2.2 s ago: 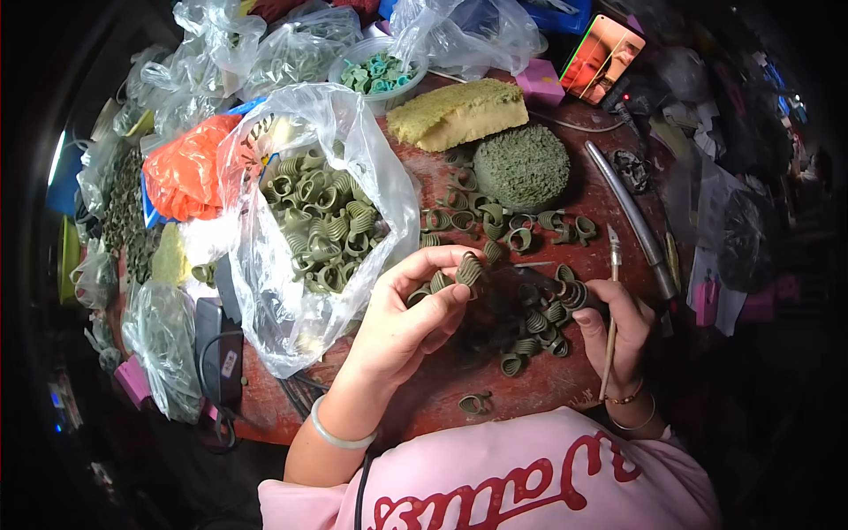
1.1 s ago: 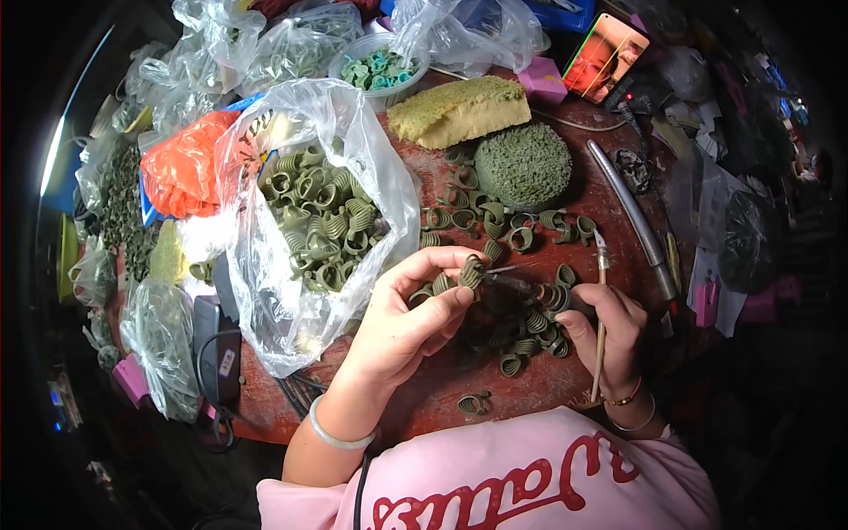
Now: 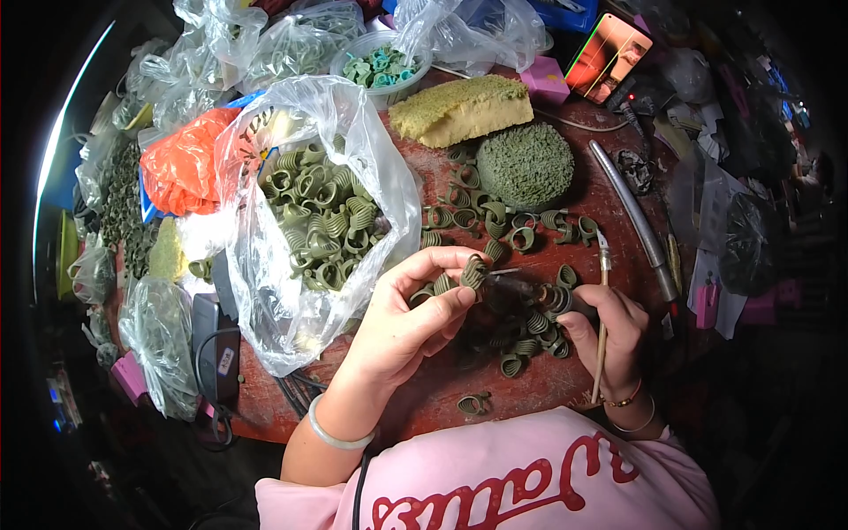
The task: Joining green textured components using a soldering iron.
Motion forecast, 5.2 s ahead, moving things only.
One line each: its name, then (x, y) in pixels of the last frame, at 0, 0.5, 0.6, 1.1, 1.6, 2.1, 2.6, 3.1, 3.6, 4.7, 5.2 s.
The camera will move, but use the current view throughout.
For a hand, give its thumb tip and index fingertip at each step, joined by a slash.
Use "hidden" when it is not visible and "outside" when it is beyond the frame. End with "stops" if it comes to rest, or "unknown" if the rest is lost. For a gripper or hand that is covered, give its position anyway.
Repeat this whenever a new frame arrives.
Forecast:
soldering iron: (555, 298) (566, 296) (568, 295) (558, 300) (559, 297) (578, 292) (575, 300) (568, 301) (559, 306) (557, 309) (572, 303)
left hand: (472, 296)/(477, 259) (470, 296)/(475, 260) (470, 296)/(475, 260) (471, 297)/(476, 261) (470, 299)/(475, 263) (468, 307)/(471, 262) (465, 317)/(470, 266) (472, 307)/(471, 262) stops

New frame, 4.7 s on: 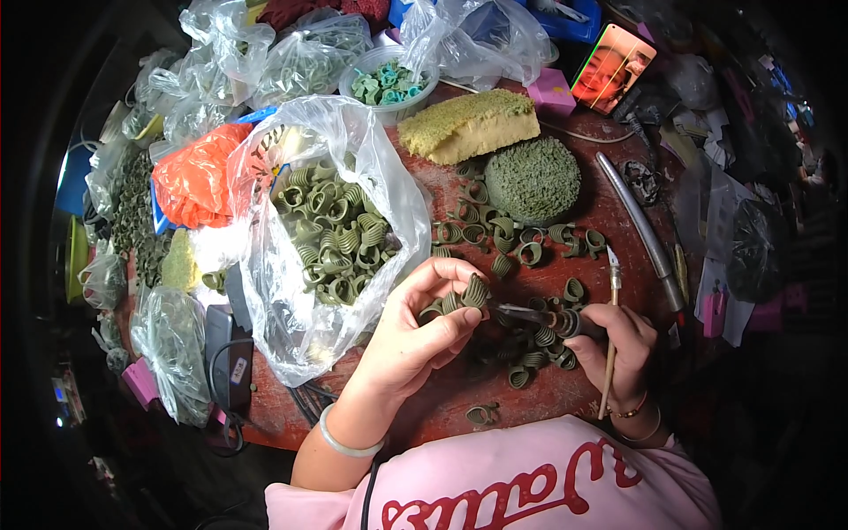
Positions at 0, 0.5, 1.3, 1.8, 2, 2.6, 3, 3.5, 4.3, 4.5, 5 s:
soldering iron: (563, 322) (578, 316) (582, 309) (590, 307) (583, 306) stops
wooden-handled craft knife: (612, 337) (620, 332) (624, 331) (626, 326) (620, 328) stops
bunch of green ribbed rings: (454, 302) (457, 301) (360, 295) (339, 260) hidden hidden hidden hidden hidden hidden hidden
left hand: (477, 315)/(472, 279) (476, 320)/(479, 274) (386, 307)/(383, 262) (356, 248)/(340, 218) (345, 246)/(335, 208) (463, 296)/(465, 284) (475, 301)/(478, 284) (472, 303)/(470, 285) (474, 304)/(472, 284) (477, 305)/(466, 288) (472, 300)/(464, 278)
right hand: (556, 341)/(586, 316) (571, 334)/(593, 310) (576, 326)/(596, 307) (584, 323)/(599, 305) (578, 322)/(594, 303) stops

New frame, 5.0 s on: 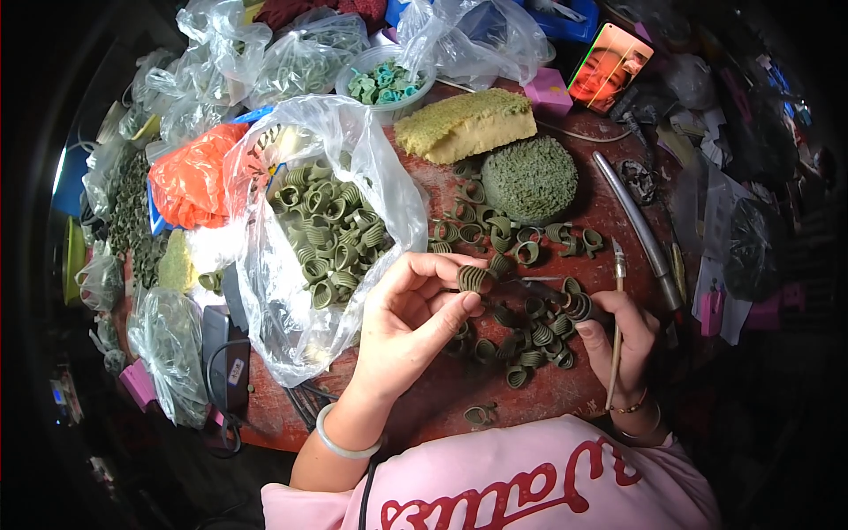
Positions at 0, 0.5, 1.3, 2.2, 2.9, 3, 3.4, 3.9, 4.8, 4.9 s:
soldering iron: (575, 306) (564, 308) (557, 310) (572, 307) (560, 309) (560, 309) (560, 310) (584, 304) stops
green ribbed ring: (474, 280) (479, 282) hidden (478, 284) (486, 294) (487, 294) (487, 294) (486, 284) (497, 306) (500, 314)
left hand: (469, 300)/(461, 278) (470, 298)/(465, 261) unknown

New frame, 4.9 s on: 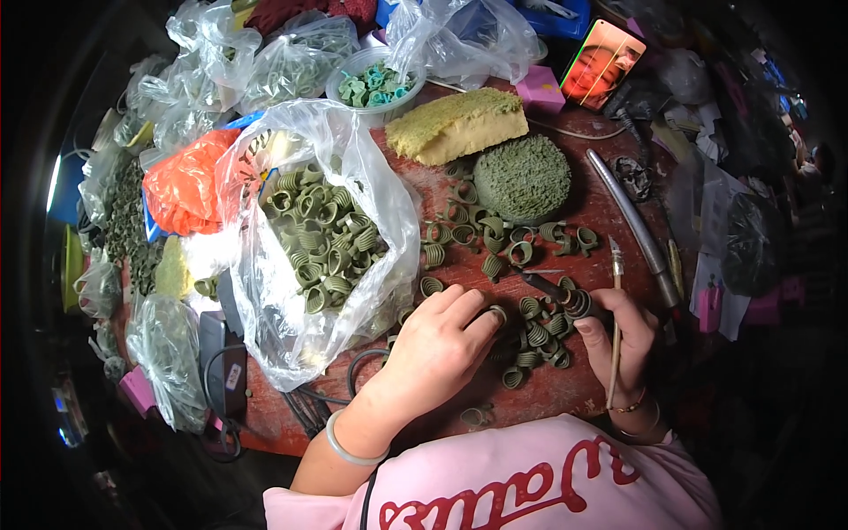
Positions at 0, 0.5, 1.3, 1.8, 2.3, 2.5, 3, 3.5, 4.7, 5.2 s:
soldering iron: (575, 302) (575, 302) (576, 303) (688, 274) (657, 269) (634, 289) (610, 311) (596, 342) (588, 354) (613, 315)
wooden-handled craft knife: (617, 326) (617, 326) (616, 326) (614, 284) (593, 291) (602, 289) (602, 299) (595, 320) (586, 325) (601, 300)
green ribbed ring: (496, 315) (439, 272) (431, 253) (445, 264) (455, 271) (455, 273) (456, 274) (456, 278) (449, 275) (447, 273)
green ribbed ring: hidden (461, 297) (467, 286) (478, 290) (481, 295) (481, 298) (483, 302) (483, 304) (479, 293) (479, 292)
left hand: (475, 337)/(488, 322) (454, 298)/(466, 282) (470, 307)/(459, 262) (465, 309)/(465, 274) (472, 312)/(481, 277) (472, 314)/(481, 276) (473, 320)/(477, 286) (472, 319)/(472, 295) (467, 306)/(472, 277) (462, 303)/(473, 279)

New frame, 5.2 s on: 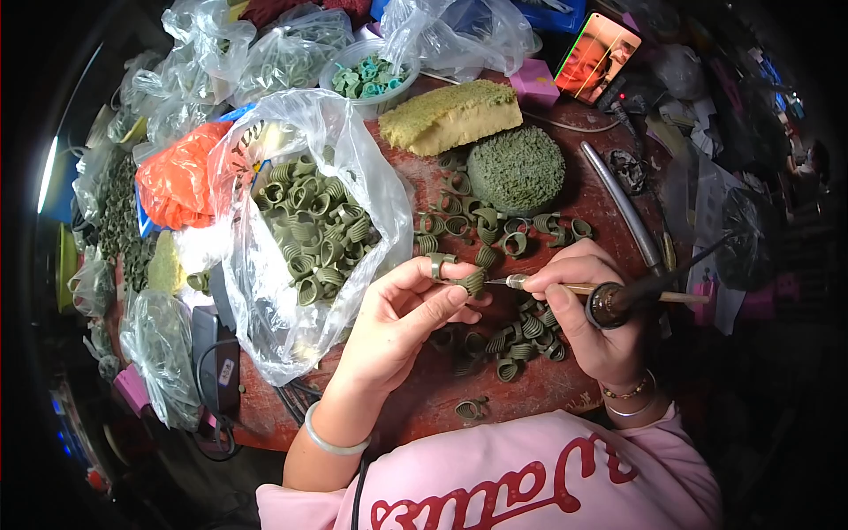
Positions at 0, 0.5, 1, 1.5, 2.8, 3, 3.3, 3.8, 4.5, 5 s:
soldering iron: (608, 305) (588, 324) (601, 319) (577, 336) (548, 302) (547, 302) (547, 306) (548, 301) (544, 300) (550, 296)
wooden-handled craft knife: (596, 289) (591, 304) (594, 298) (586, 311) (596, 323) stops
green ribbed ring: (440, 264) (439, 263) (439, 263) (442, 265) (422, 246) stops
left hand: (455, 293)/(466, 270) (458, 295)/(459, 277) (459, 291)/(464, 272) (457, 291)/(462, 277) (446, 283)/(451, 247) stops
right hand: (552, 292)/(539, 286) (534, 311)/(524, 296) (542, 305)/(538, 294) (528, 310)/(521, 299) (551, 318)/(571, 293) (549, 318)/(569, 293) (550, 321)/(569, 295) (550, 318)/(570, 293) (549, 316)/(569, 294) (551, 311)/(572, 290)

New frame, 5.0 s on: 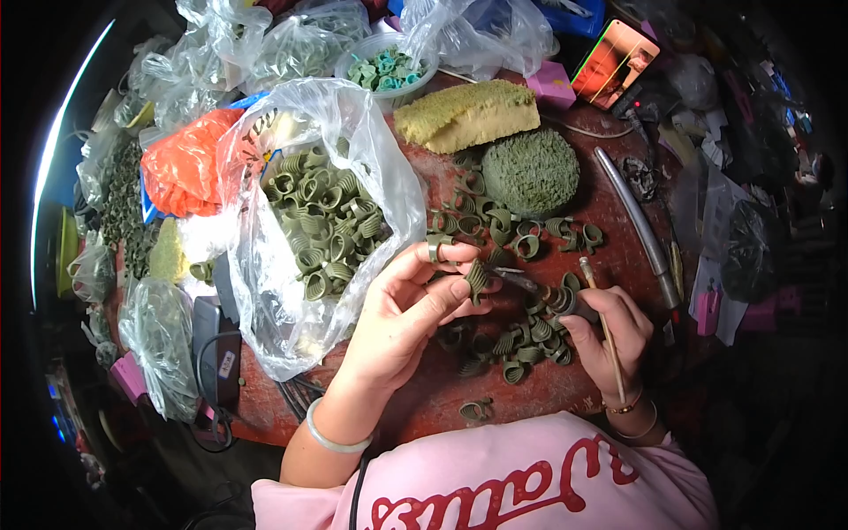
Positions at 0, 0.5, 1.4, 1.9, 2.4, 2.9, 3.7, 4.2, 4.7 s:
soldering iron: (560, 301) (595, 258) (598, 245) (568, 291) (572, 295) (570, 292) (554, 300) (552, 298) (560, 293)
wooden-handled craft knife: (606, 326) (622, 305) (628, 297) (606, 316) (611, 319) (611, 316) (600, 321) stops
green ribbed ring: (478, 277) (464, 268) (466, 265) (469, 283) stops
yellow sponge: (466, 114) (466, 114) (466, 145) (463, 139) stops
left hand: (458, 283)/(466, 248) (445, 277)/(458, 245) (448, 279)/(455, 241) (454, 293)/(464, 254) (460, 303)/(446, 260) (453, 291)/(453, 251) (458, 295)/(463, 254) stops
right hand: (561, 315)/(582, 296) (593, 287)/(611, 263) (597, 280)/(614, 260) (565, 309)/(584, 285) (568, 312)/(589, 287) (570, 309)/(590, 286) (556, 318)/(577, 293) (555, 316)/(575, 294) (560, 311)/(582, 291)

